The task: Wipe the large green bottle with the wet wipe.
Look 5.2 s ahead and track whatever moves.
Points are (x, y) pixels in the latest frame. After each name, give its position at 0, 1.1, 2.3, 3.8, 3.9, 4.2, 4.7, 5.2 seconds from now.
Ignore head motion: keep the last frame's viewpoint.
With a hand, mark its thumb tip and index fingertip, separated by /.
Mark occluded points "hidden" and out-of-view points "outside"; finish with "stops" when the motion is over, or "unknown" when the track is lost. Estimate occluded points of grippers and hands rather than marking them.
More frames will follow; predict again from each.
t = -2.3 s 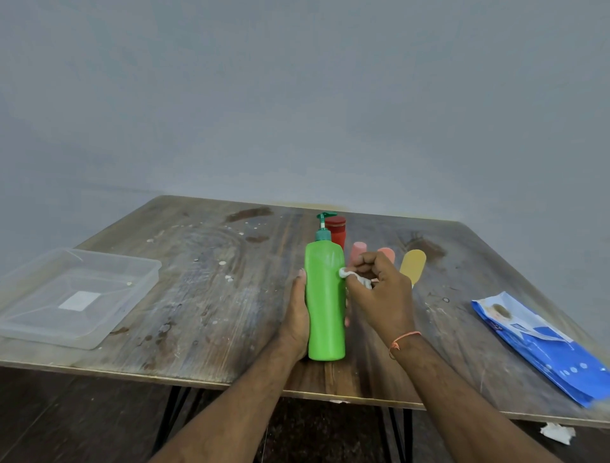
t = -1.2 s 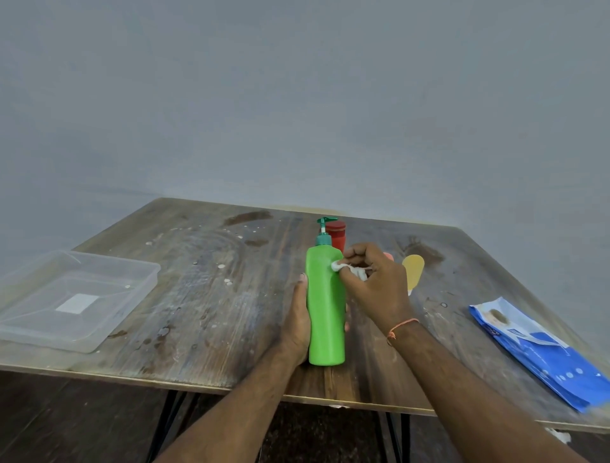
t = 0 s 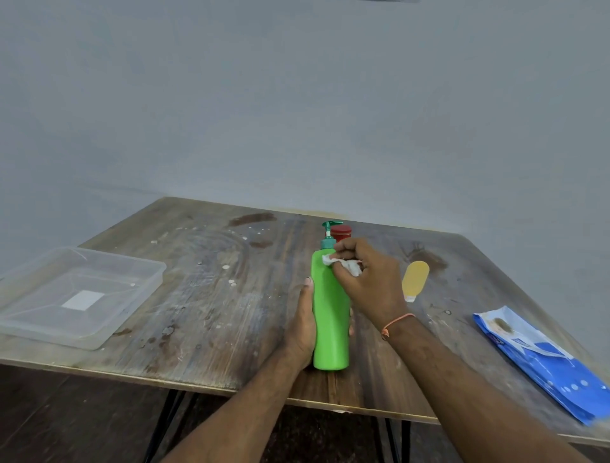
large green pump bottle: (331, 305) (328, 308) (332, 304) (327, 305) (324, 305) (318, 305) (317, 296) (308, 288)
crumpled white wet wipe: (343, 264) (317, 289) (352, 325) (361, 364) (356, 367) (361, 366) (365, 353) (351, 338)
left hand: (310, 278)/(351, 301) (311, 281)/(338, 289) (314, 280)/(345, 295) (309, 279)/(345, 301) (312, 279)/(342, 300) (329, 283)/(322, 291) (283, 271)/(315, 270) (286, 266)/(326, 279)
right hand: (338, 263)/(338, 250) (320, 294)/(314, 285) (356, 329)/(349, 321) (353, 364)/(356, 339) (351, 369)/(351, 340) (354, 359)/(353, 353) (359, 336)/(355, 335) (350, 336)/(339, 325)

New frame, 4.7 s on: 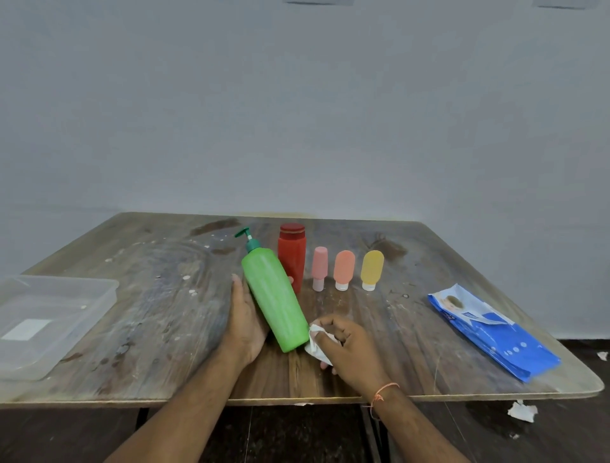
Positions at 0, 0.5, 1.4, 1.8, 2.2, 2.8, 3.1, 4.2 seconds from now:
large green pump bottle: (274, 295) (267, 288) (259, 286) stops
crumpled white wet wipe: (321, 345) (309, 332) (297, 330) (293, 335) (291, 338) (280, 341) (279, 339) (272, 337)
left hand: (237, 275)/(272, 270) (242, 269)/(285, 278) (240, 269)/(281, 274) (239, 268)/(281, 275) (241, 268)/(282, 278) (242, 269)/(283, 284) (242, 269)/(283, 283) (242, 269)/(282, 276)
right hand: (315, 328)/(311, 328) (309, 330)/(296, 321) (289, 330)/(286, 322) (286, 337)/(279, 329) (285, 338)/(278, 330) (280, 338)/(272, 335) (281, 337)/(274, 326) (270, 337)/(266, 319)

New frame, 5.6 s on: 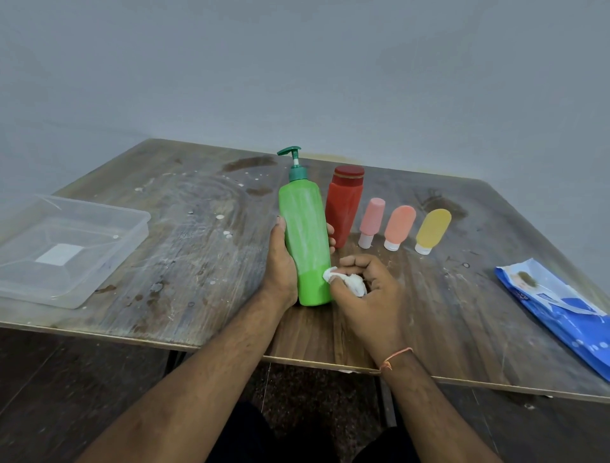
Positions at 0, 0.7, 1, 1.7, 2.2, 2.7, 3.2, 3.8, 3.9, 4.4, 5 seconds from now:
crumpled white wet wipe: (346, 281) (351, 276) (346, 271) (338, 269) (339, 273) (335, 266) (319, 266) (323, 264) (319, 260) (316, 266) (324, 256)
right hand: (332, 276)/(343, 262) (339, 270)/(349, 262) (336, 268)/(347, 258) (329, 267)/(334, 256) (329, 270)/(331, 257) (326, 265)/(324, 246) (311, 268)/(306, 243) (314, 267)/(311, 239) (311, 264)/(308, 235) (307, 269)/(302, 242) (316, 257)/(317, 234)

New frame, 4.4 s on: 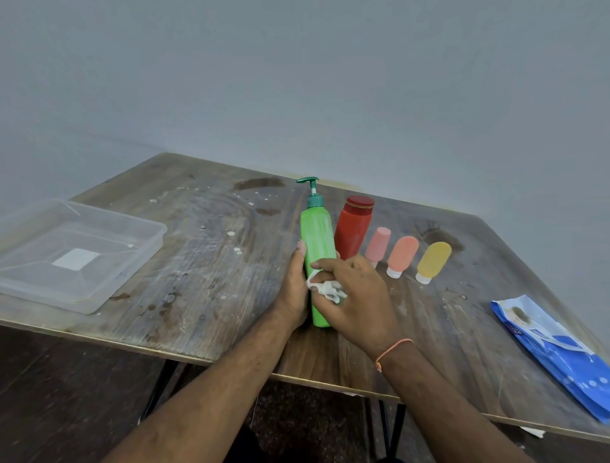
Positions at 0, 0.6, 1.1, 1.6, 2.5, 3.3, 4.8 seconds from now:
crumpled white wet wipe: (327, 288) (336, 279) (344, 284) (358, 280) (355, 266) (345, 270) (321, 271)
right hand: (318, 290)/(315, 265) (327, 280)/(330, 258) (335, 285)/(339, 264) (347, 276)/(354, 265) (346, 265)/(355, 254) (338, 268)/(341, 250) (313, 273)/(307, 251)

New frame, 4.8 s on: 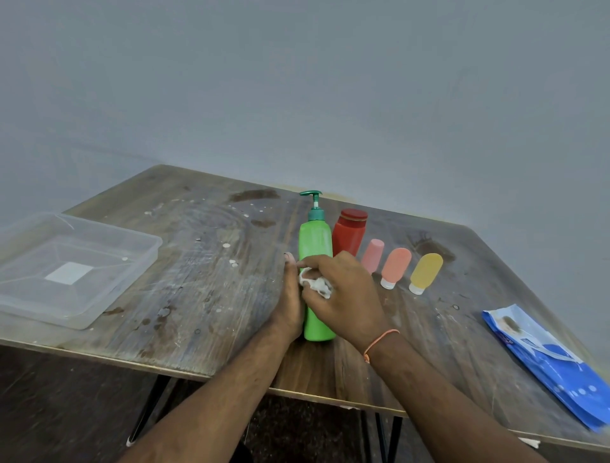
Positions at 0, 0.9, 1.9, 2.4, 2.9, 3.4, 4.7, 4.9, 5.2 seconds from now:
crumpled white wet wipe: (316, 284) (322, 274) (324, 272) (339, 270) (351, 266) (354, 272) (359, 258) (352, 267) (347, 263)
left hand: (292, 256)/(331, 270) (288, 254)/(337, 258) (295, 254)/(337, 260) (298, 254)/(334, 258) (299, 255)/(333, 264) stops
right hand: (308, 286)/(303, 264) (313, 274)/(308, 250) (315, 273)/(310, 249) (329, 270)/(327, 248) (338, 263)/(342, 242) (345, 266)/(353, 252) (348, 253)/(357, 240) (341, 264)/(347, 249) (339, 260)/(344, 246)

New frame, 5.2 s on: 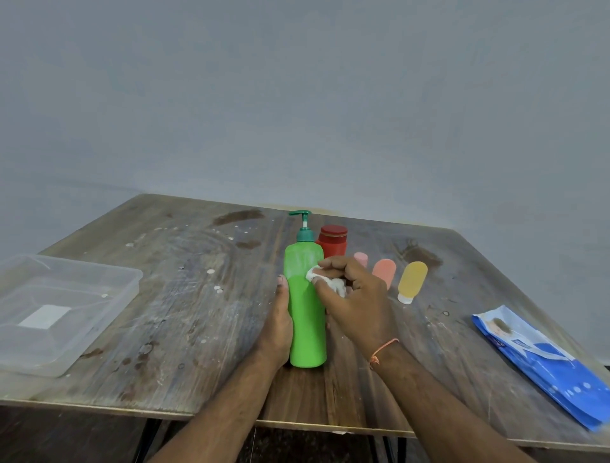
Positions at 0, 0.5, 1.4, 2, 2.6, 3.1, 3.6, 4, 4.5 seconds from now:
crumpled white wet wipe: (328, 282) (335, 286) (338, 261) (336, 261) (329, 273) (330, 272) (319, 265) (317, 269) (305, 266)
right hand: (320, 279)/(324, 265) (325, 281)/(329, 265) (329, 258)/(337, 244) (328, 257)/(332, 241) (322, 271)/(322, 256) (320, 269)/(320, 257) (313, 265)/(310, 251) (310, 268)/(306, 254) (298, 270)/(293, 254)

